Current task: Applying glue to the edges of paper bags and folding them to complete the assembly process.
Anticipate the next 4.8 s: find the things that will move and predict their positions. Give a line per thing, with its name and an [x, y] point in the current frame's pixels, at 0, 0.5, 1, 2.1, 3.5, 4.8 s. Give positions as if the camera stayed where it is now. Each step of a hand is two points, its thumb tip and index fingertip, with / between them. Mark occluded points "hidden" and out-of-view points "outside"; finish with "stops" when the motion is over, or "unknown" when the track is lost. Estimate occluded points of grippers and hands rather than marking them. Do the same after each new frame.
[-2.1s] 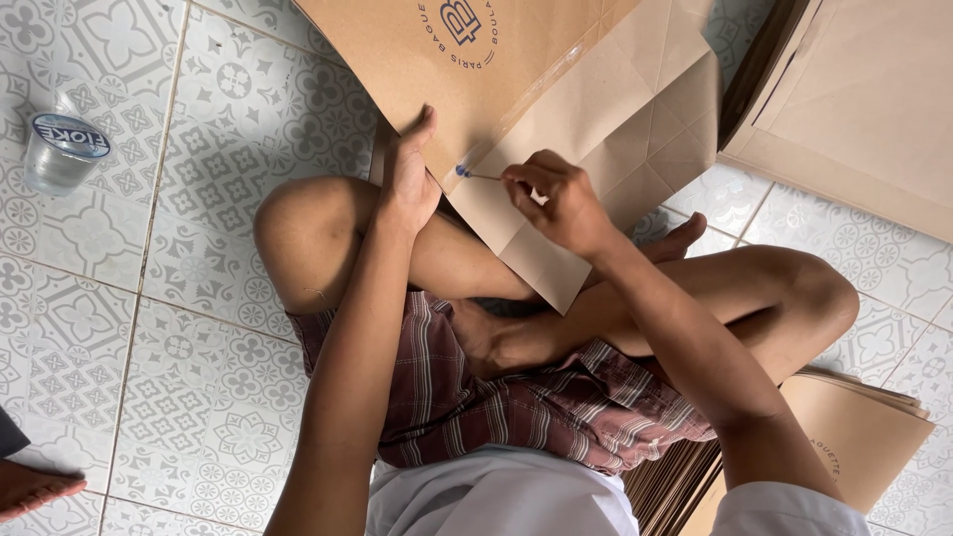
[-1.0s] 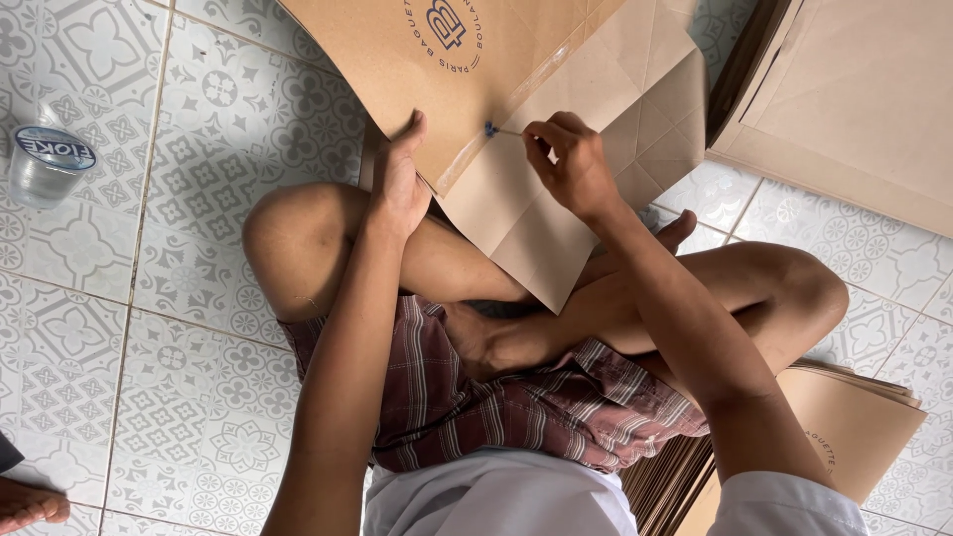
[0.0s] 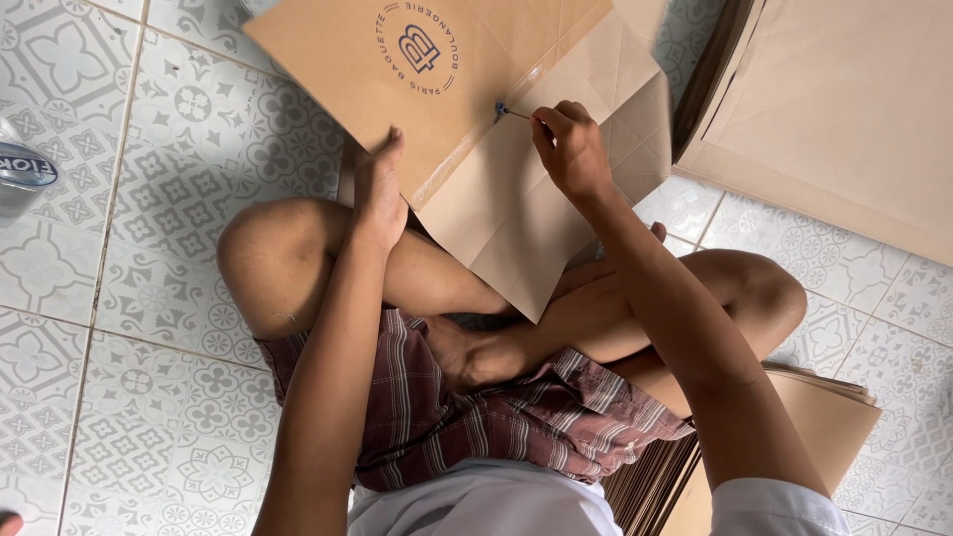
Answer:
brown Paris Baguette paper bag: [476, 107] [471, 95] [473, 80] [474, 79] [472, 91] [536, 25]
blue-tipped glue applicator stick: [518, 115] [562, 63] [566, 54] [549, 72] [544, 75] [571, 42]
left hand: [401, 129]/[390, 124] [393, 135]/[390, 120] [397, 111]/[384, 111] [399, 114]/[384, 118] [397, 117]/[385, 121] [440, 8]/[426, 3]
right hand: [537, 120]/[534, 121] [579, 81]/[575, 75] [583, 68]/[576, 69] [566, 79]/[562, 87] [558, 91]/[555, 109] [589, 62]/[587, 59]

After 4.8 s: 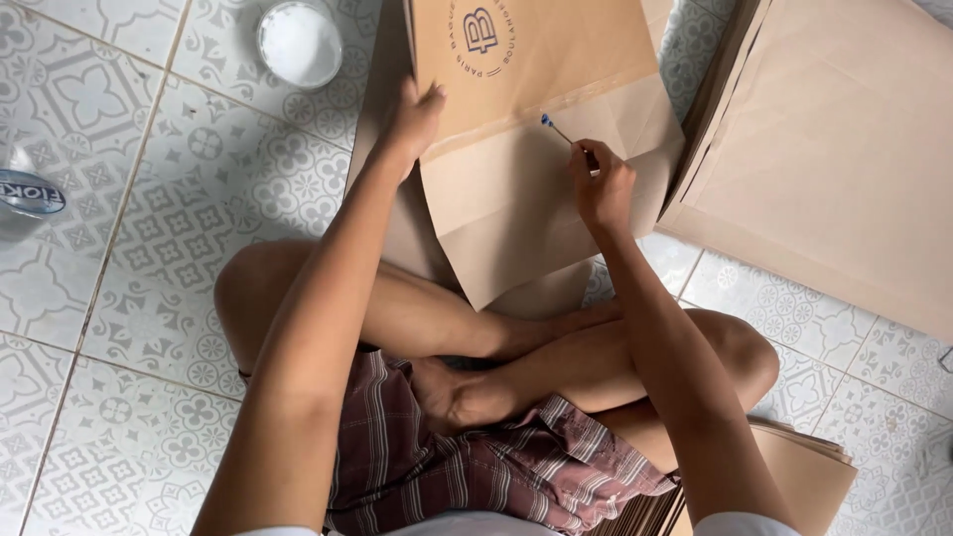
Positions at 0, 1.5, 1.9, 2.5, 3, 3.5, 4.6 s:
blue-tipped glue applicator stick: [561, 132] [624, 184] [567, 211] [552, 217] [479, 127] [454, 134] [434, 145]
left hand: [439, 96]/[426, 88] [443, 239]/[447, 215] [444, 232]/[455, 194] [430, 259]/[443, 231] [428, 186]/[395, 130] [426, 177]/[399, 124] [425, 184]/[395, 132]
right hand: [578, 151]/[576, 148] [636, 200]/[638, 197] [579, 226]/[583, 219] [566, 231]/[568, 231] [498, 136]/[497, 136] [474, 140]/[468, 145] [448, 151]/[447, 152]

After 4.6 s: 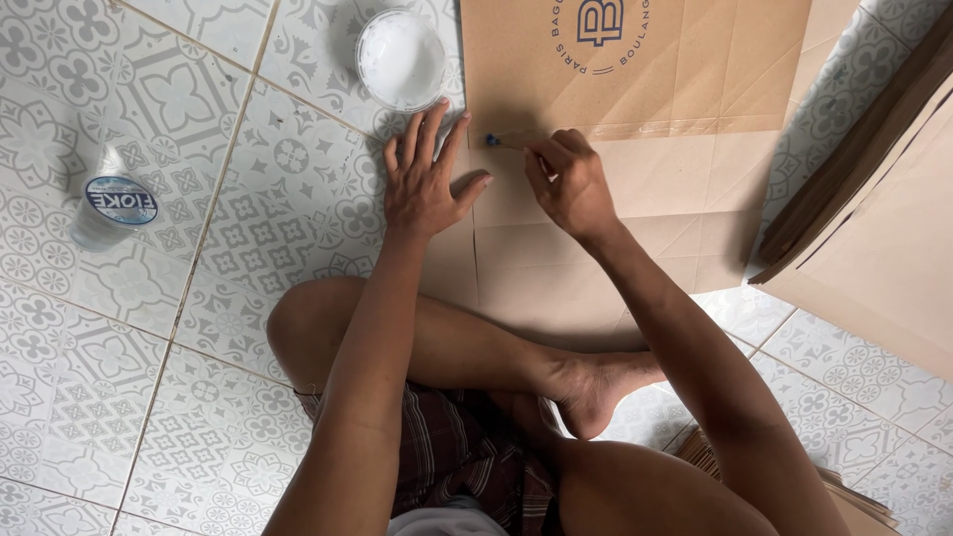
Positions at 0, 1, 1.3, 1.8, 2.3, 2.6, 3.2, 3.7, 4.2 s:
blue-tipped glue applicator stick: [511, 144] [489, 157] [486, 154] [485, 163] [531, 157] [593, 152] [685, 149] [668, 142] [697, 141]
right hand: [526, 154]/[525, 155] [513, 177]/[502, 165] [508, 169]/[497, 162] [507, 179]/[496, 170] [551, 175]/[543, 169] [601, 176]/[598, 167] [698, 167]/[691, 165] [685, 160]/[680, 158] [716, 159]/[705, 164]

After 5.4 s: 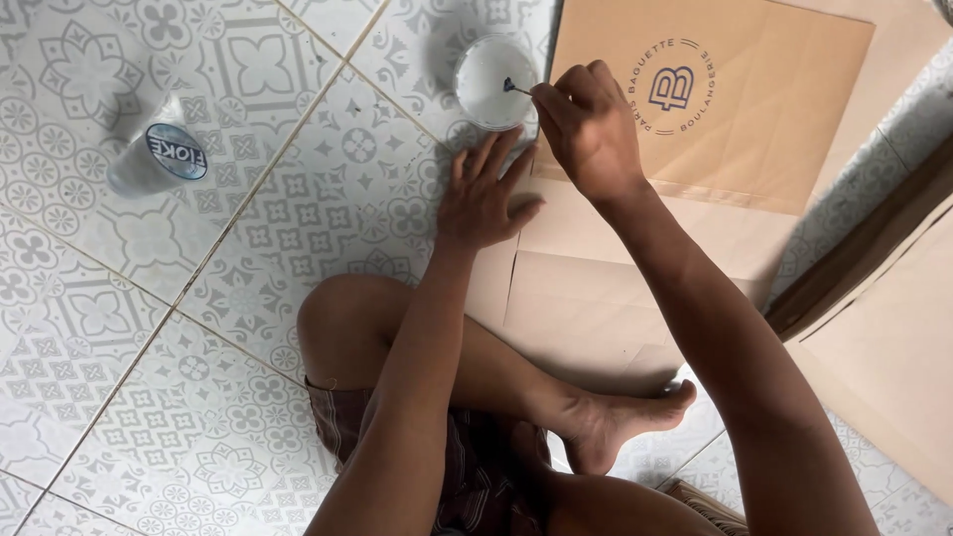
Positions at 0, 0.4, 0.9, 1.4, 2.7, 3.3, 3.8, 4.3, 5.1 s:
blue-tipped glue applicator stick: [523, 91] [515, 95] [521, 95] [567, 105] [824, 232] [820, 233] [797, 228] [803, 232] [819, 235]
left hand: [540, 203]/[531, 144] [541, 205]/[531, 145] [542, 205]/[532, 147] [545, 203]/[533, 147] [567, 194]/[545, 137] stops
right hand: [543, 97]/[538, 91] [531, 106]/[524, 94] [534, 98]/[532, 96] [595, 121]/[591, 118] [822, 248]/[825, 245] [821, 249]/[817, 250] [804, 240]/[799, 242] [813, 245]/[810, 247] [812, 259]/[818, 252]

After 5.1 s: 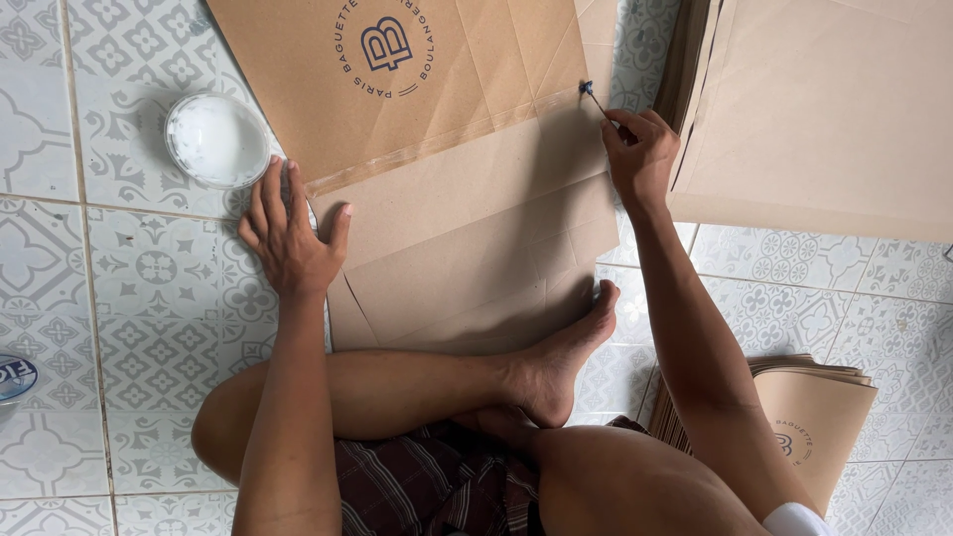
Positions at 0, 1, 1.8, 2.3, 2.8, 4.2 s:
brown Paris Baguette paper bag: [441, 127] [441, 127] [441, 127] [478, 121] stops
blue-tipped glue applicator stick: [597, 101] [594, 101] [630, 105] [603, 142] [614, 104] [623, 107]
left hand: [353, 204]/[296, 165] [356, 202]/[298, 164] [362, 201]/[304, 160] [391, 189]/[341, 149] stops
right hand: [606, 125]/[606, 116] [599, 122]/[596, 119] [636, 125]/[636, 121] [616, 163]/[614, 161] [629, 116]/[627, 118] [637, 116]/[633, 134]

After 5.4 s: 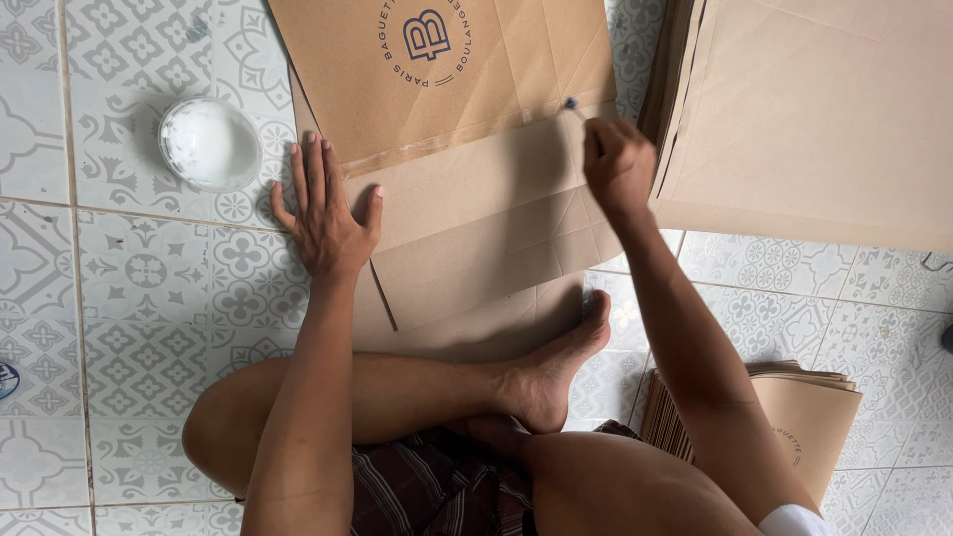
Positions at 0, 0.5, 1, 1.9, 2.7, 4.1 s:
blue-tipped glue applicator stick: [581, 115] [555, 119] [559, 117] [542, 125] [383, 167] [346, 192]
left hand: [381, 189]/[330, 147] [380, 188]/[330, 147] [381, 189]/[330, 148] [381, 191]/[330, 149] [376, 192]/[322, 151] [369, 198]/[314, 161]
right hand: [589, 127]/[587, 138] [575, 129]/[572, 142] [582, 125]/[582, 146] [553, 136]/[555, 151] [399, 175]/[407, 187] [367, 191]/[372, 197]

